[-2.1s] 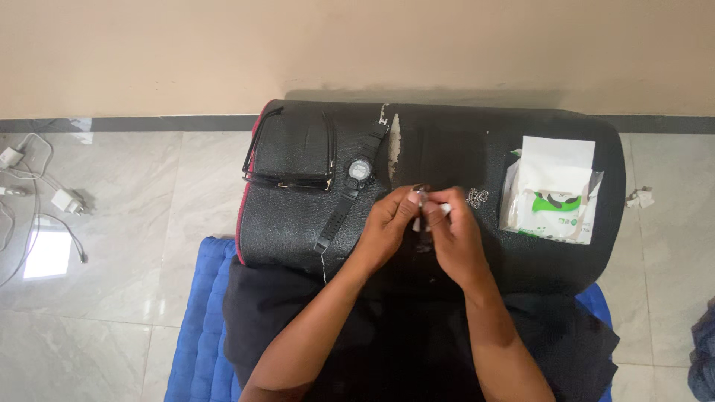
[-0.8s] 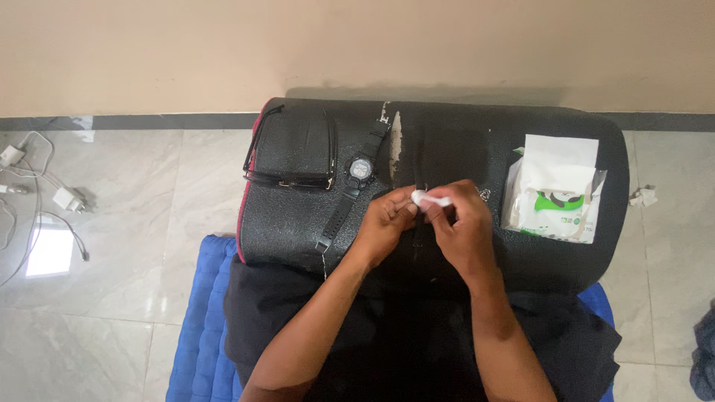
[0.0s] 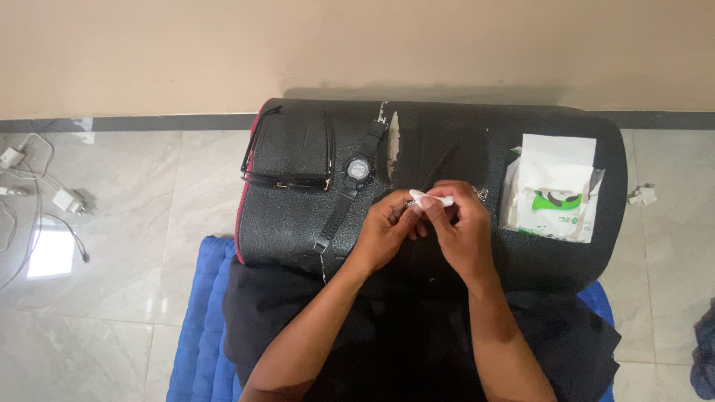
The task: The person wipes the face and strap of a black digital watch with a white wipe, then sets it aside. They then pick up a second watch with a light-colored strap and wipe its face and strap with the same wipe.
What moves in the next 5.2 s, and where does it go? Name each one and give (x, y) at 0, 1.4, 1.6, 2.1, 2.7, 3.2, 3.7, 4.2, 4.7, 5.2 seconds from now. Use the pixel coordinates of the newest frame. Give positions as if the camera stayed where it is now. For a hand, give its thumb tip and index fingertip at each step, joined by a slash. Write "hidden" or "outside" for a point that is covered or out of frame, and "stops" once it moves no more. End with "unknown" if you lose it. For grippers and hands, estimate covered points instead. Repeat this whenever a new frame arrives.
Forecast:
small analog watch with black and tan strap: (416, 205) (415, 222) (410, 226) (394, 200) (414, 211) (403, 206) (404, 212) (401, 203) (396, 211) (391, 213)
folded white wipe: (429, 199) (452, 200) (482, 193) (455, 194) (428, 197) (398, 212) (416, 206) (408, 211) (417, 213) (418, 214)
left hand: (420, 207)/(429, 201) (422, 222)/(426, 223) (424, 228)/(424, 229) (394, 197)/(412, 196) (404, 203)/(431, 211) (387, 194)/(421, 194) (398, 204)/(419, 196) (396, 200)/(406, 185) (408, 208)/(406, 196) (406, 207)/(404, 192)
right hand: (426, 199)/(431, 197) (443, 199)/(448, 200) (471, 187)/(479, 190) (452, 199)/(458, 196) (423, 200)/(430, 197) (398, 219)/(400, 213) (413, 209)/(417, 203) (414, 208)/(416, 206) (424, 203)/(421, 196) (431, 205)/(424, 200)

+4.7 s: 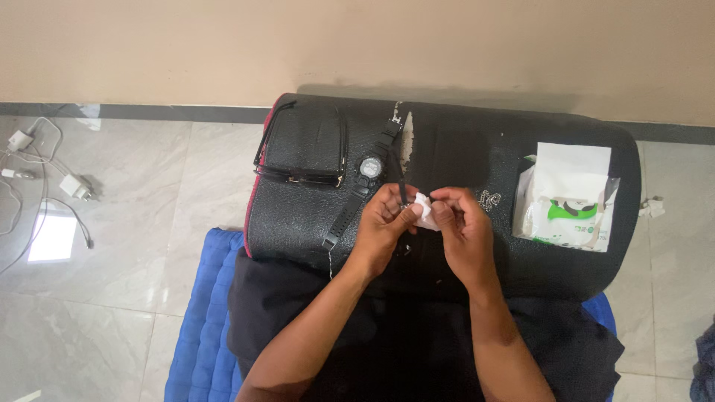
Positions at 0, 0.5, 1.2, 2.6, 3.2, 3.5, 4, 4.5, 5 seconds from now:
left hand: (417, 207)/(415, 195) (415, 205)/(413, 190) (412, 203)/(409, 191) (414, 205)/(410, 201) (410, 202)/(408, 199) (410, 201)/(412, 203) (412, 203)/(416, 203) (419, 207)/(421, 205) (424, 212)/(425, 215)
right hand: (434, 202)/(431, 195) (440, 204)/(433, 199) (432, 206)/(437, 199) (440, 202)/(444, 192) (419, 219)/(419, 211) (424, 216)/(421, 206) (432, 215)/(428, 203) (438, 204)/(438, 198) (442, 208)/(450, 189)

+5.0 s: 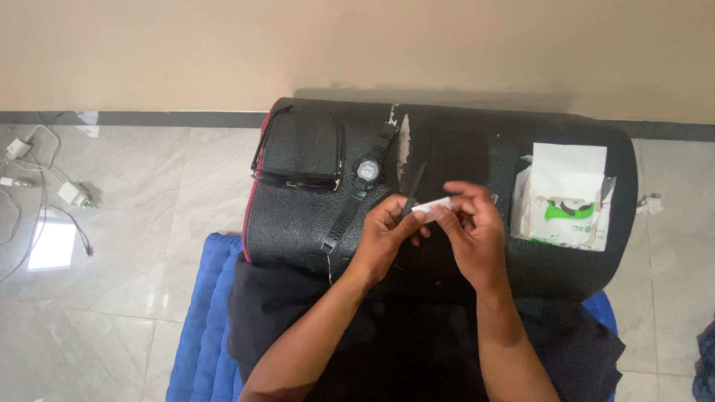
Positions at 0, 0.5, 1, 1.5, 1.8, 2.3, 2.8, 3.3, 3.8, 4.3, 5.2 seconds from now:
small analog watch with black and tan strap: (403, 216) (409, 212) (415, 212) (416, 214) (419, 215) (412, 218) (413, 216) (425, 217) (415, 213) (418, 212) (419, 203)
folded white wipe: (431, 209) (424, 200) (429, 199) (430, 202) (441, 201) (488, 191) (439, 195) (457, 201) (458, 200) (465, 199) (439, 194)
left hand: (422, 213)/(422, 216) (418, 215)/(427, 210) (420, 214)/(430, 210) (420, 217)/(421, 216) (423, 217)/(426, 216) (414, 217)/(421, 210) (410, 212)/(424, 197) (423, 221)/(429, 206) (427, 222)/(417, 197) (427, 223)/(419, 199) (405, 208)/(425, 191)
right hand: (439, 209)/(446, 190) (424, 208)/(427, 192) (435, 206)/(430, 195) (428, 210)/(425, 209) (433, 210)/(427, 209) (469, 197)/(497, 179) (437, 201)/(433, 180) (456, 203)/(450, 195) (451, 202)/(446, 194) (459, 204)/(456, 194) (442, 200)/(446, 189)

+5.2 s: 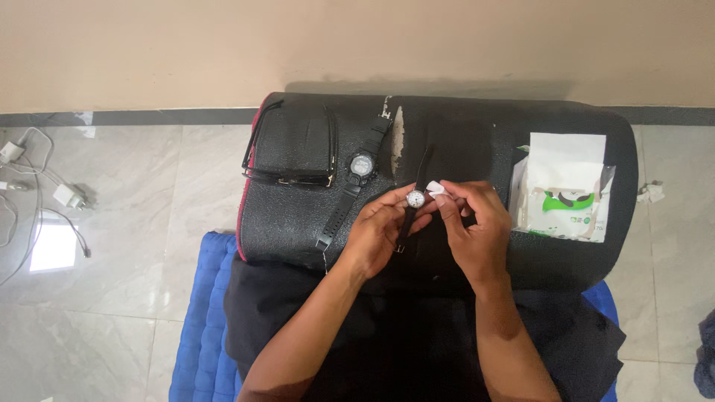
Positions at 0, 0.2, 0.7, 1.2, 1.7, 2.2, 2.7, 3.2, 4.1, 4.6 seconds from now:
folded white wipe: (436, 189) (435, 188) (436, 188) (416, 200) (435, 198) (436, 198) (441, 202) (444, 208) (448, 209) (441, 207)
left hand: (401, 203)/(422, 186) (400, 212)/(421, 187) (400, 213)/(423, 188) (409, 210)/(420, 188) (404, 201)/(411, 189) (407, 203)/(419, 196) (411, 209)/(425, 201) (407, 210)/(410, 197) (419, 224)/(417, 189) (413, 212)/(418, 197)
right hand: (439, 196)/(443, 184) (440, 196)/(442, 184) (439, 195)/(442, 183) (420, 203)/(423, 190) (438, 200)/(437, 193) (433, 200)/(433, 192) (438, 204)/(435, 195) (437, 211)/(440, 203) (440, 211)/(440, 201) (434, 210)/(438, 201)

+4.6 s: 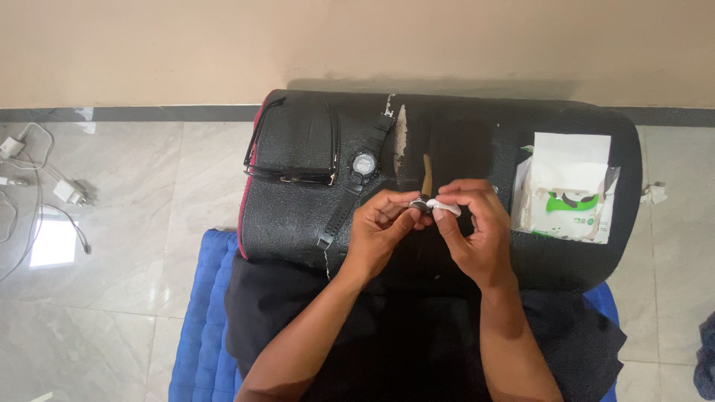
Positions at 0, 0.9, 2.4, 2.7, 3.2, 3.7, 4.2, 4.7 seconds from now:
folded white wipe: (444, 207) (444, 210) (452, 210) (451, 210) (451, 212) (451, 215) (450, 220) (447, 223)
left hand: (415, 211)/(420, 197) (418, 216)/(423, 200) (402, 205)/(421, 194) (402, 204)/(420, 196) (404, 208)/(421, 197) (405, 212)/(420, 200) (405, 215)/(418, 206) (405, 218)/(416, 211)
right hand: (437, 210)/(441, 200) (432, 212)/(434, 201) (437, 214)/(441, 201) (437, 215)/(441, 202) (436, 214)/(441, 203) (436, 216)/(440, 205) (436, 223)/(439, 209) (433, 228)/(436, 214)

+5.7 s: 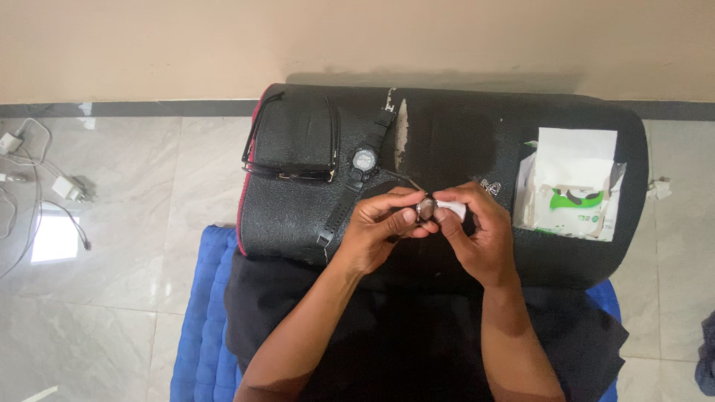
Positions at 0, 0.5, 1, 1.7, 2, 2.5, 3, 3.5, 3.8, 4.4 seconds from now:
folded white wipe: (450, 209) (449, 210) (452, 213) (453, 216) (449, 221) (458, 216) (452, 222) (456, 223) (457, 224) (459, 218)
left hand: (411, 213)/(424, 195) (417, 218)/(421, 194) (419, 220)/(428, 203) (406, 206)/(416, 196) (408, 209)/(417, 198) (412, 221)/(414, 210) stops
right hand: (438, 211)/(438, 198) (434, 214)/(435, 200) (435, 216)/(438, 202) (437, 219)/(444, 208) (422, 219)/(433, 211) (432, 210)/(446, 198) (422, 220)/(427, 205) (426, 219)/(429, 204) (428, 221)/(430, 207) (432, 211)/(444, 191)

